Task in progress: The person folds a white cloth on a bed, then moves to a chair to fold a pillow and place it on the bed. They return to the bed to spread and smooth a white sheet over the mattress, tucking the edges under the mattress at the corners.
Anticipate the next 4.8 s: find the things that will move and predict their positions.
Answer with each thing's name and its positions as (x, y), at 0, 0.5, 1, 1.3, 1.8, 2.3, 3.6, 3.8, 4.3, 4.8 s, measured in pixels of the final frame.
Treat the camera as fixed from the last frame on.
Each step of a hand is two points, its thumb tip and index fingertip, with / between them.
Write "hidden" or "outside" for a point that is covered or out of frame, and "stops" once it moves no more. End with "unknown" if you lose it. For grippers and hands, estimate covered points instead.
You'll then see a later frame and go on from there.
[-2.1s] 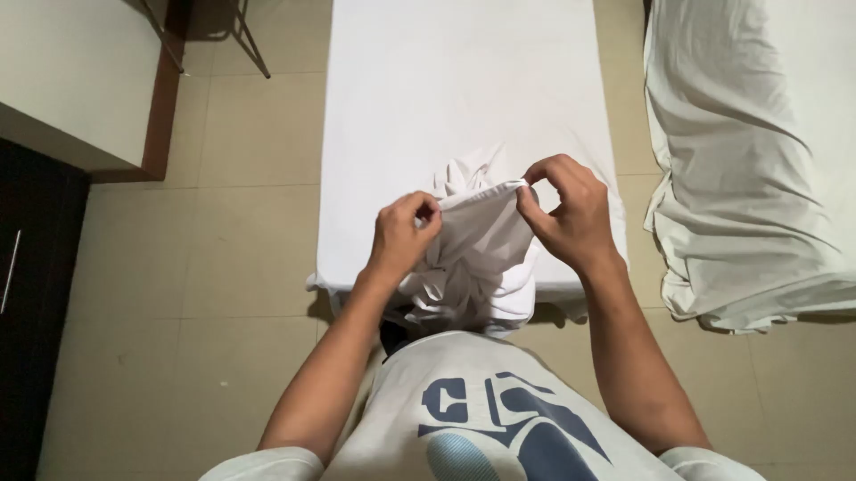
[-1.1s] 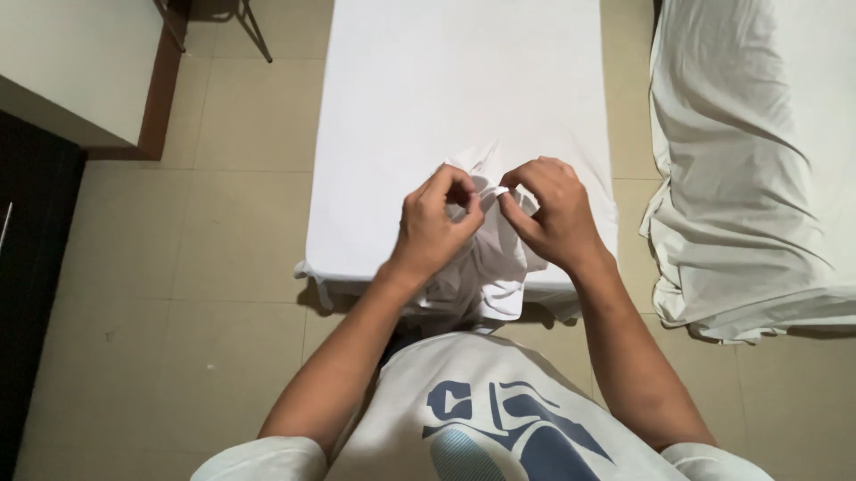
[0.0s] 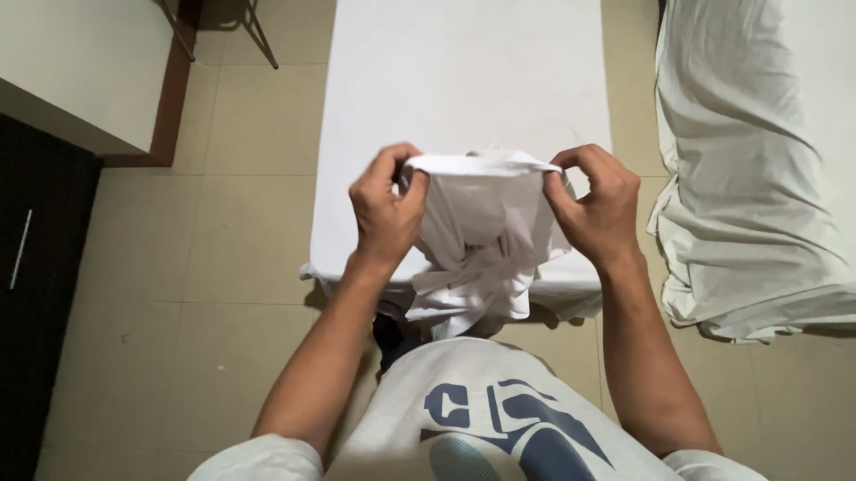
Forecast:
crumpled white sheet: (481, 240) (479, 252) (481, 246) (477, 245) (478, 235) (461, 219) (433, 247) stops
left hand: (422, 165)/(418, 154) (482, 206)/(483, 186) (462, 239)/(455, 231) (460, 227)/(453, 220) (474, 216)/(467, 212) (463, 260)/(460, 240) (427, 228)/(421, 219) (418, 219)/(412, 210) (413, 252)/(404, 234) (371, 180)/(362, 172)
right hand: (552, 171)/(558, 167) (497, 209)/(501, 183) (528, 191)/(529, 178) (513, 206)/(533, 186) (476, 259)/(481, 252) (477, 215)/(486, 220) (446, 235)/(440, 220) (437, 221)/(440, 202) (428, 222)/(419, 203) (479, 187)/(480, 175)

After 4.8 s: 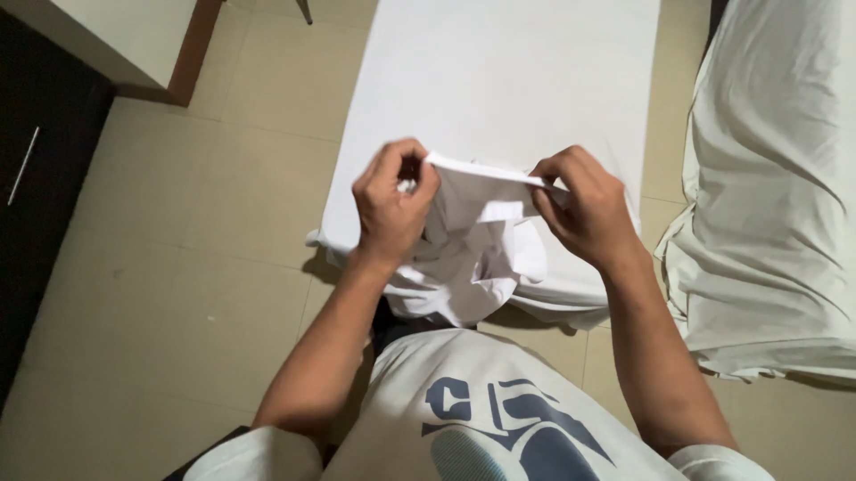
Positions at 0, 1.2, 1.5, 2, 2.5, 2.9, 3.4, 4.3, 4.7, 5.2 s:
crumpled white sheet: (475, 238) (457, 248) (457, 248) (457, 248) (457, 248) (457, 248) (456, 241) (543, 207) (542, 227) (547, 224)
left hand: (426, 161)/(420, 150) (441, 245)/(421, 192) (414, 267)/(382, 222) (385, 318)/(342, 284) (400, 318)/(362, 287) (416, 292)/(391, 267) (430, 278)/(412, 262) (472, 236)/(471, 227) (526, 235)/(519, 214) (508, 239)/(513, 207)
right hand: (534, 187)/(540, 175) (503, 238)/(506, 188) (460, 251)/(449, 199) (423, 293)/(398, 247) (429, 305)/(403, 261) (441, 290)/(413, 255) (442, 267)/(431, 247) (678, 158)/(683, 149) (615, 201)/(620, 173) (525, 248)/(533, 208)

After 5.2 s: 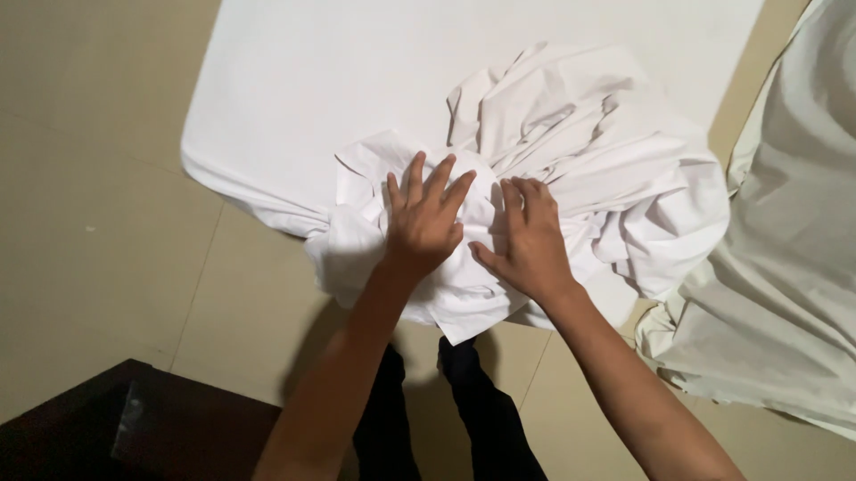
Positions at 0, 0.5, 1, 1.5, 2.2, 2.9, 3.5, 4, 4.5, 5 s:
crumpled white sheet: (535, 187) (521, 186) (540, 209) (541, 207) (539, 206) (519, 245) (499, 296) (471, 309) (491, 315) (485, 321)
left hand: (454, 225)/(470, 174) (455, 232)/(461, 198) (476, 347)/(472, 314) (487, 274)/(471, 230) (450, 317)/(438, 285) outside/(432, 471) unknown
right hand: (476, 247)/(505, 183) (488, 240)/(489, 218) (530, 331)/(519, 310) (509, 262)/(470, 219) (491, 333)/(496, 300) outside unknown

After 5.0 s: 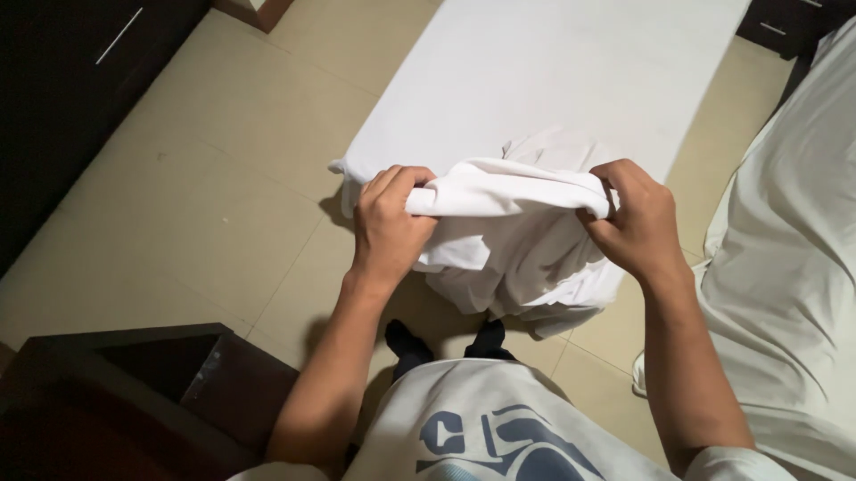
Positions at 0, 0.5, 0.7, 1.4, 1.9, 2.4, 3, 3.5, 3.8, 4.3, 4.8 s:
crumpled white sheet: (522, 230) (492, 236) (468, 229) (409, 182) (390, 91) (418, 41) (501, 209) stops
left hand: (429, 197)/(429, 181) (449, 215)/(433, 197) (422, 244)/(404, 189) (298, 141)/(286, 126) (283, 29)/(271, 10) outside outside outside outside outside outside
right hand: (581, 208)/(594, 178) (464, 227)/(457, 196) (466, 212)/(462, 183) (466, 156)/(474, 132) (457, 61)/(465, 42) (499, 17)/(508, 0) (416, 30)/(442, 1) (370, 33)/outside (351, 31)/outside (295, 6)/outside outside

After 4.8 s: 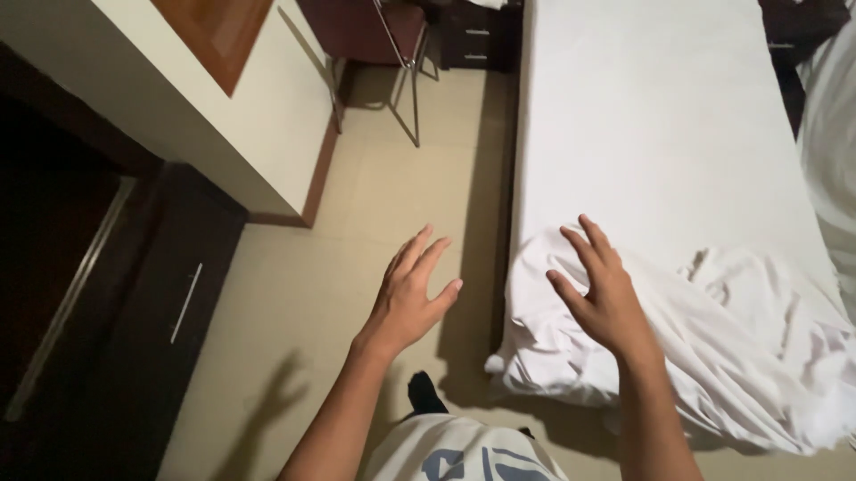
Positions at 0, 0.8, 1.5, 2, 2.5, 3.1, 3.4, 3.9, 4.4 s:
left hand: (456, 283)/(445, 238) (387, 193)/(378, 154) (468, 46)/(458, 13) outside outside outside outside outside outside
right hand: (550, 273)/(562, 227) (451, 183)/(462, 144) (522, 37)/(532, 7) outside outside outside outside outside outside

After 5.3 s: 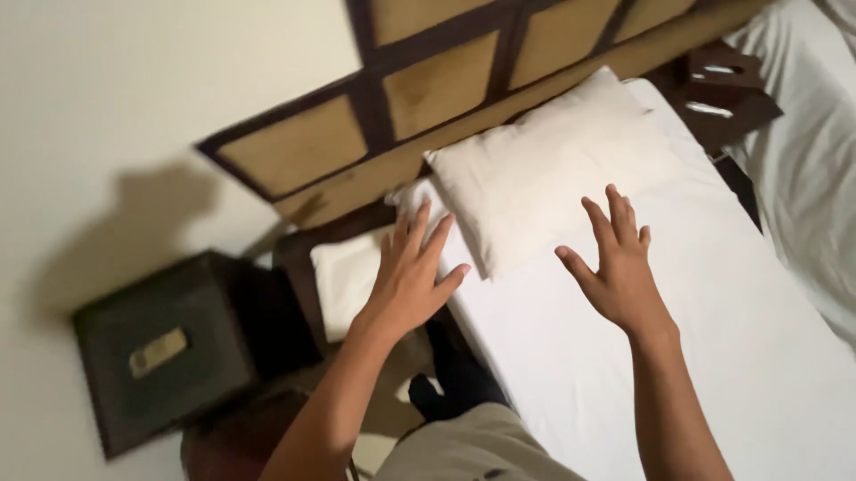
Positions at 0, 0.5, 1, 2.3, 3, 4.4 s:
white pillow: (548, 174) (548, 174) (548, 174) (557, 168) (483, 196) (254, 305)
left hand: (465, 268)/(448, 217) (543, 165)/(541, 119) (557, 146)/(556, 112) (554, 144)/(538, 148) (466, 177)/(449, 184) (182, 333)/(188, 353)
right hand: (559, 251)/(586, 203) (598, 160)/(630, 124) (572, 145)/(595, 115) (568, 149)/(590, 153) (489, 176)/(511, 182) (231, 301)/(245, 284)

